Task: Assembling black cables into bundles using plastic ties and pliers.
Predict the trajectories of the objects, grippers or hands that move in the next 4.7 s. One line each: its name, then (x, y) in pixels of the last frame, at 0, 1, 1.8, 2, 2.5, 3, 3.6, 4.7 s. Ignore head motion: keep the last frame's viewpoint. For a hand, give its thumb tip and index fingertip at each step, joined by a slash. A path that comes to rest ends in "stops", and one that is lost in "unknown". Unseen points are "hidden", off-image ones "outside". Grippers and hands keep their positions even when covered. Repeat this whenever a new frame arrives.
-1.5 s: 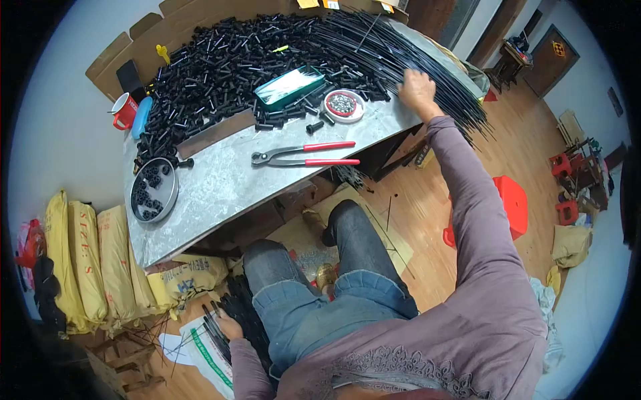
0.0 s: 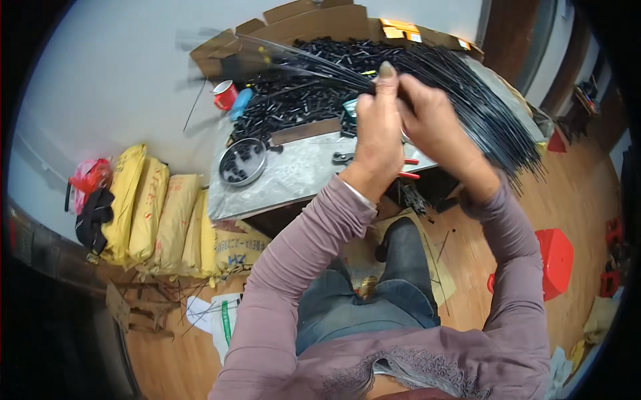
bundle of black umbrella ribs: (335, 74) (273, 92) (325, 112) (322, 113) (281, 107) (329, 109) (313, 115) (321, 108)
left hand: (383, 69)/(402, 83) (224, 52)/(270, 48) (272, 67)/(305, 66) (278, 69)/(299, 71) (263, 78)/(276, 78) (321, 76)/(327, 68) (304, 86)/(316, 85) (308, 69)/(321, 71)
right hand: (390, 96)/(394, 95) (294, 124)/(284, 143) (360, 157)/(359, 169) (364, 155)/(360, 165) (430, 100)/(423, 108) (375, 137)/(373, 133) (374, 130)/(374, 139) (371, 168)/(364, 174)

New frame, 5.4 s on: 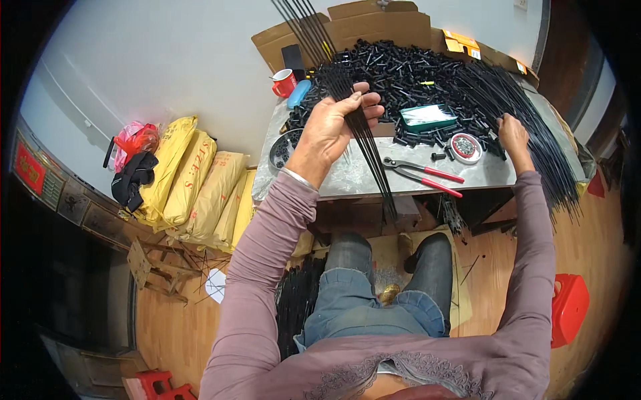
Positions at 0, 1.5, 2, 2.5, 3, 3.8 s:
bundle of black umbrella ribs: (353, 112) (362, 158) (362, 151) (360, 153) (358, 155) (363, 158)
thin silver wire: hidden hidden hidden hidden (421, 108) (383, 117)
left hand: (356, 94)/(365, 86) (332, 143)/(336, 127) (371, 129)/(379, 125) (368, 127)/(376, 120) (366, 123)/(373, 115) (370, 124)/(377, 114)
right hand: (500, 117)/(505, 121) (352, 160)/(344, 164) (425, 107)/(427, 105) (432, 112)/(431, 112) (430, 108)/(433, 107) (393, 119)/(388, 111)

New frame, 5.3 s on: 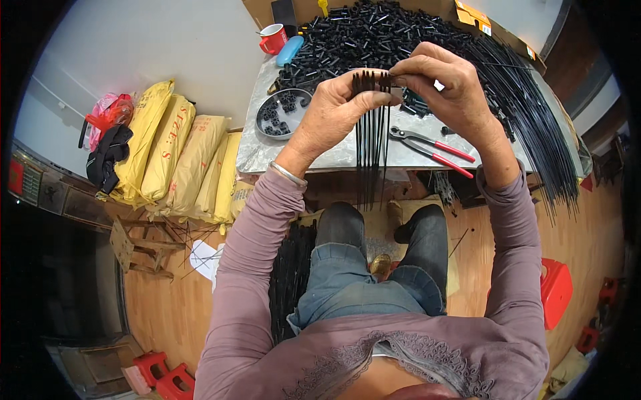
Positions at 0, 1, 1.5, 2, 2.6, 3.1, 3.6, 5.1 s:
bundle of black umbrella ribs: (373, 128) (373, 130) (375, 133) (375, 131) (378, 133) (379, 131) (381, 133) (374, 147)
thin silver wire: (393, 77) (388, 78) (388, 80) (385, 84) (379, 85) (383, 79) (367, 62) (418, 137)
left hand: (385, 94)/(394, 84) (389, 100)/(396, 91) (391, 106)/(397, 95) (385, 110)/(390, 99) (384, 114)/(390, 102) (388, 116)/(389, 110) (391, 165)/(399, 134) (387, 183)/(383, 132)
right hand: (406, 77)/(399, 68) (400, 81)/(397, 73) (398, 79)/(397, 76) (393, 88)/(390, 81) (391, 80)/(395, 76) (375, 87)/(383, 72) (352, 68)/(365, 61) (400, 81)/(400, 78)

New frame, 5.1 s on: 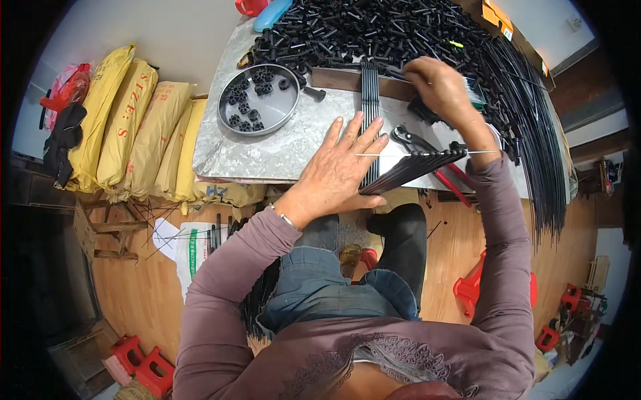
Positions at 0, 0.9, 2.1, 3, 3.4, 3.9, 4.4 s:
thin silver wire: (428, 153) (438, 161) (446, 136) (442, 141) (421, 148) (420, 170) (390, 190)
thin silver wire: (397, 74) (382, 72) (372, 70) (370, 72) stops
thin silver wire: hidden hidden hidden hidden (457, 84) (391, 76) (386, 75)
left hand: (381, 199)/(386, 138) (382, 201)/(389, 141) (386, 203)/(388, 139) (382, 205)/(388, 144) (378, 211)/(387, 151) (377, 213)/(385, 152) (374, 215)/(387, 150)
right hand: (415, 74)/(414, 70) (401, 75)/(395, 70) (388, 69)/(385, 64) (458, 78)/(458, 73) (466, 84)/(467, 82) (415, 76)/(410, 73) (414, 79)/(409, 75)

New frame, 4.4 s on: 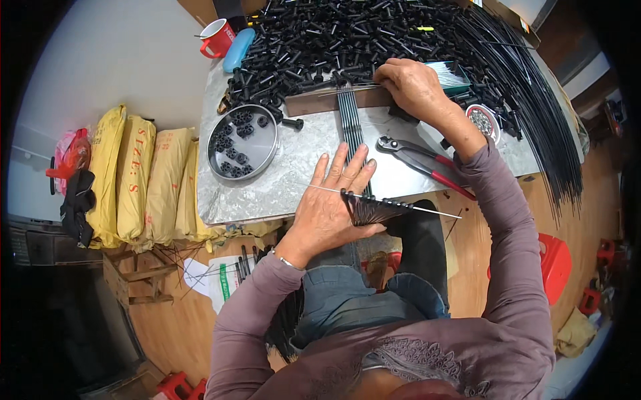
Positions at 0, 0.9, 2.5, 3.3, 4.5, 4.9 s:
bundle of black umbrella ribs: (359, 175) (360, 177) (359, 178) (359, 177) (308, 232) (385, 277)
thin silver wire: (386, 202) (377, 211) (386, 207) (391, 204) hidden hidden
thin silver wire: (359, 85) (356, 86) (345, 87) (337, 86) hidden hidden
left hand: (376, 229)/(374, 164) (377, 227)/(373, 165) (377, 227)/(374, 164) (377, 227)/(374, 163) (249, 214)/(267, 203) (379, 290)/(377, 282)
right hand: (387, 80)/(382, 78) (384, 82)/(379, 81) (373, 78)/(369, 77) (355, 74)/(351, 67) (363, 271)/(358, 267) (395, 288)/(387, 278)

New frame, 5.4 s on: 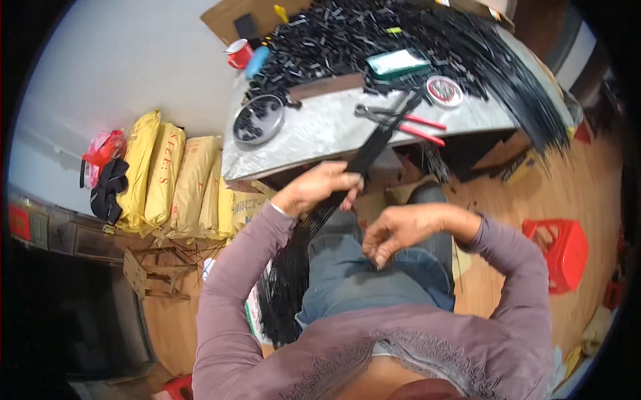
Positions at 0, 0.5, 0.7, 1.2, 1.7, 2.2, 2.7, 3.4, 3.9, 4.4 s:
bundle of black umbrella ribs: (356, 170) (354, 187) (336, 196) (375, 202) (393, 222) (384, 230) (383, 228) (385, 216) (394, 200) (391, 200)
thin silver wire: hidden hidden (322, 182) (372, 185) (388, 179) (377, 181) (384, 182) (387, 178) (396, 173) (391, 170)
thin silver wire: hidden hidden (325, 174) (381, 176) (399, 172) (387, 172) (388, 175) (391, 172) (399, 169) (393, 165)
black plastic runner piece: hidden hidden hidden hidden hidden hidden hidden hidden (365, 18) (298, 42)
left hand: (359, 183)/(360, 190) (362, 193)/(369, 196) (351, 219)/(361, 219) (386, 187)/(393, 191) (382, 180)/(395, 188) (385, 185)/(390, 178) (379, 185)/(388, 178) (348, 102)/(351, 102) (371, 29)/(372, 29) (294, 27)/(300, 33)
right hand: (377, 259)/(370, 248) (368, 253)/(381, 253) (368, 270)/(376, 265) (395, 255)/(392, 248) (493, 152)/(436, 119) (408, 179)/(405, 178) (408, 182)/(405, 189) (377, 195)/(364, 195) (388, 185)/(378, 187) (384, 184)/(371, 185)

